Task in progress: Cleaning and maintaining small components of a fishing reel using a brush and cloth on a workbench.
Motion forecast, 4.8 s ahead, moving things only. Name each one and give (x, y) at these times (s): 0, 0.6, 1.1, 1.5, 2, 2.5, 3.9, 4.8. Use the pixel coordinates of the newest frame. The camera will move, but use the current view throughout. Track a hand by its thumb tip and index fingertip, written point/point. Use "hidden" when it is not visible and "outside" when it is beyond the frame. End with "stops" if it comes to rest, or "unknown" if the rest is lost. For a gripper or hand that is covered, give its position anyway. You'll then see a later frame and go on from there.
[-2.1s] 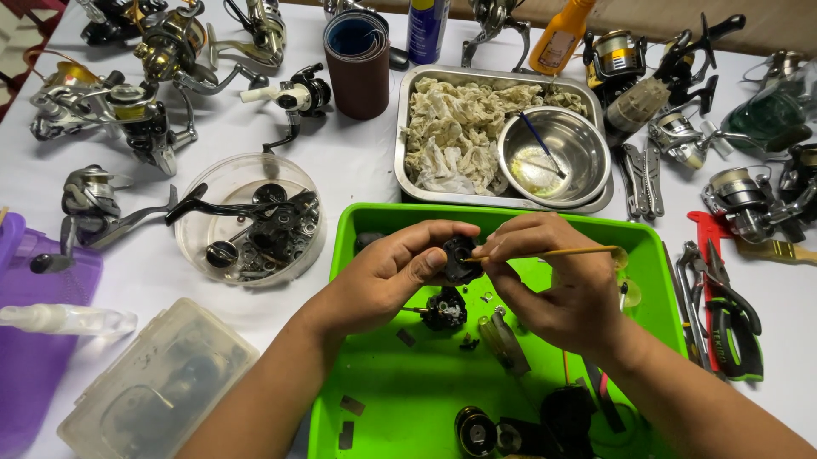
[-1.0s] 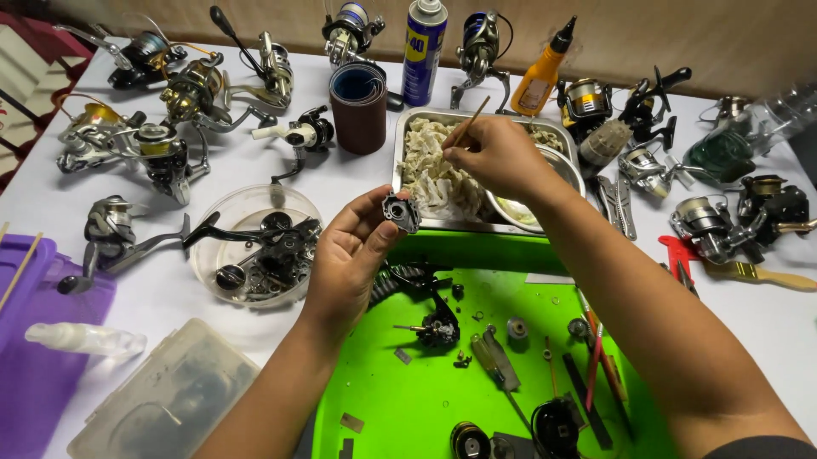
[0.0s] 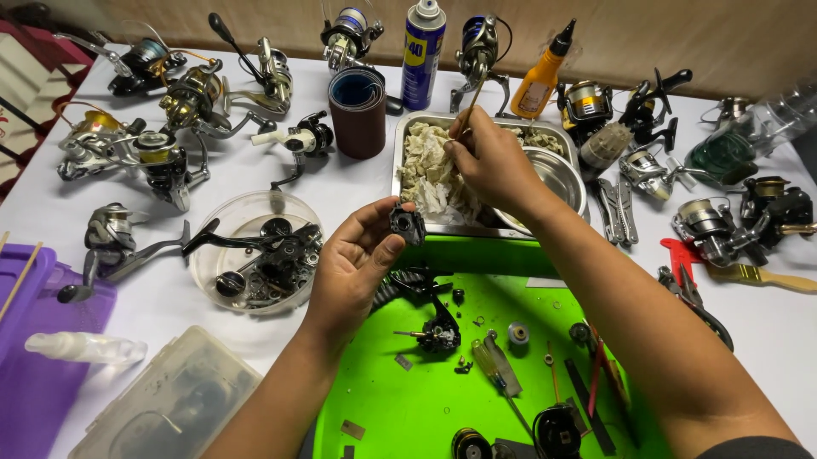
small black reel side cover: (407, 224) (408, 225) (389, 220) (379, 218) (387, 222) (391, 224) (415, 232) (420, 238)
thin wooden stick: (467, 117) (460, 120) (442, 259) (425, 385) (418, 370) stops
stained scrap of cloth: hidden hidden hidden hidden (453, 176) (462, 159) (446, 255) (452, 255)
left hand: (401, 241)/(395, 200) (400, 241)/(397, 200) (372, 225)/(386, 193) (363, 222)/(377, 190) (367, 223)/(386, 194) (373, 227)/(391, 197) (413, 247)/(411, 205) (414, 251)/(418, 215)
right hand: (453, 147)/(452, 135) (446, 144)/(442, 140) (493, 246)/(473, 208) (454, 395)/(454, 371) (445, 166)/(446, 159) (469, 113)/(477, 115) (430, 225)/(425, 217) (432, 232)/(427, 229)

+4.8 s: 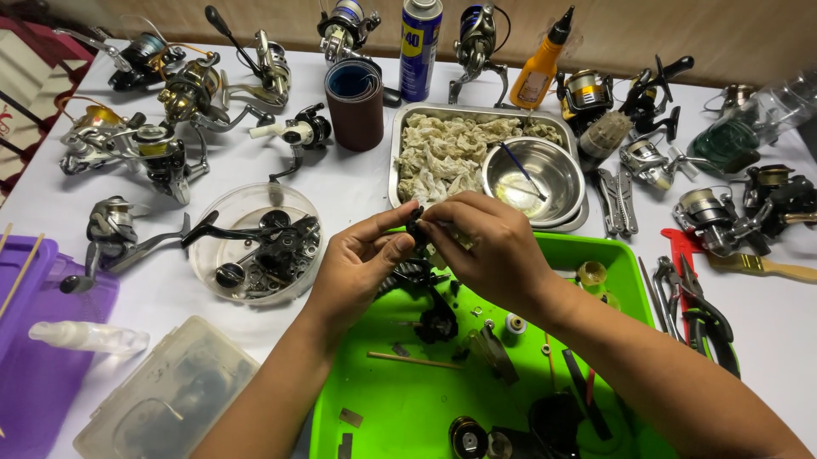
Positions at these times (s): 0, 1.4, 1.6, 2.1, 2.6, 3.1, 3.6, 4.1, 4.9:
stained scrap of cloth: (447, 246) (444, 276) (443, 274) (445, 267) (443, 272) stops
right hand: (427, 223)/(422, 221) (427, 241)/(424, 238) (424, 237)/(420, 234) (436, 228)/(431, 226) (428, 233)/(427, 235) (421, 227)/(422, 230) (426, 229)/(427, 233) (424, 230)/(421, 233) (429, 237)/(421, 243)

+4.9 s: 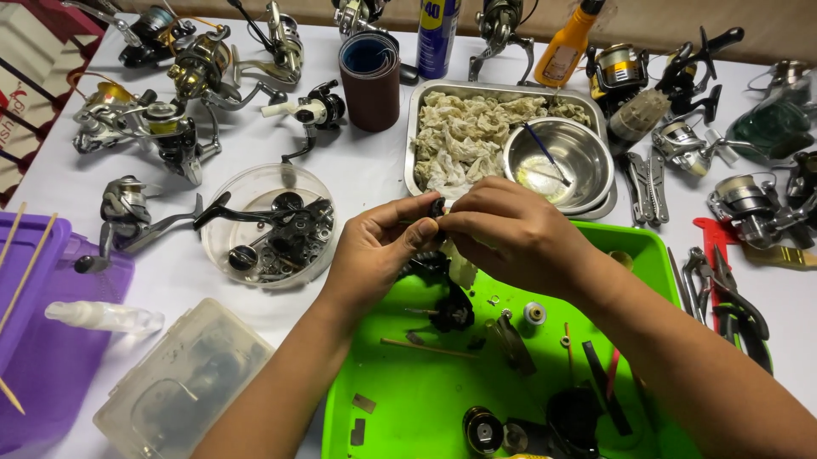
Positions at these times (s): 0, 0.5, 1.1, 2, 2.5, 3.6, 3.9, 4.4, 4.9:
small black reel side cover: (437, 212) (437, 212) (440, 214) (426, 214) (437, 224) (408, 198) (414, 204) (422, 211) (421, 208)
stained scrap of cloth: (460, 263) (462, 266) (460, 263) (471, 231) (464, 260) (445, 154) (447, 175) (454, 167) (454, 167)
left hand: (432, 224)/(434, 196) (436, 229)/(435, 196) (446, 241)/(442, 193) (407, 210)/(432, 186) (428, 226)/(438, 193) (387, 200)/(403, 170) (390, 203)/(408, 174) (400, 206)/(416, 177) (407, 212)/(415, 178)
right hand: (448, 224)/(440, 230) (444, 221)/(443, 226) (455, 221)/(465, 214) (461, 200)/(455, 187) (452, 208)/(440, 211) (457, 131)/(442, 124) (449, 159)/(454, 165) (490, 160)/(479, 141) (493, 209)/(491, 206)

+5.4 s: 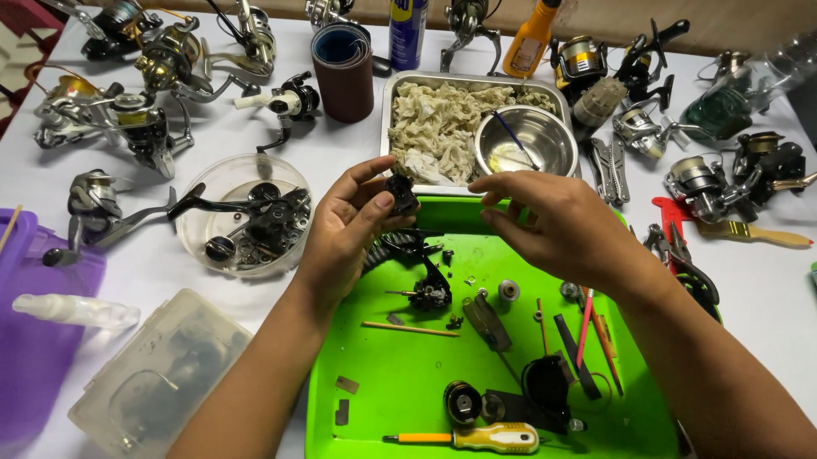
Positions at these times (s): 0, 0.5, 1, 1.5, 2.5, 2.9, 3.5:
small black reel side cover: (400, 193) (399, 191) (428, 219) (432, 226) (427, 217) (418, 219) (379, 277)
left hand: (387, 194)/(391, 158) (386, 192)/(392, 156) (421, 229)/(422, 180) (431, 245)/(433, 197) (432, 235)/(429, 192) (426, 240)/(427, 194) (376, 294)/(380, 247)
right hand: (489, 216)/(472, 187) (476, 212)/(462, 196) (490, 218)/(478, 212) (481, 249)/(489, 244) (477, 278)/(488, 277) (477, 276)/(490, 277) (479, 268)/(489, 268)

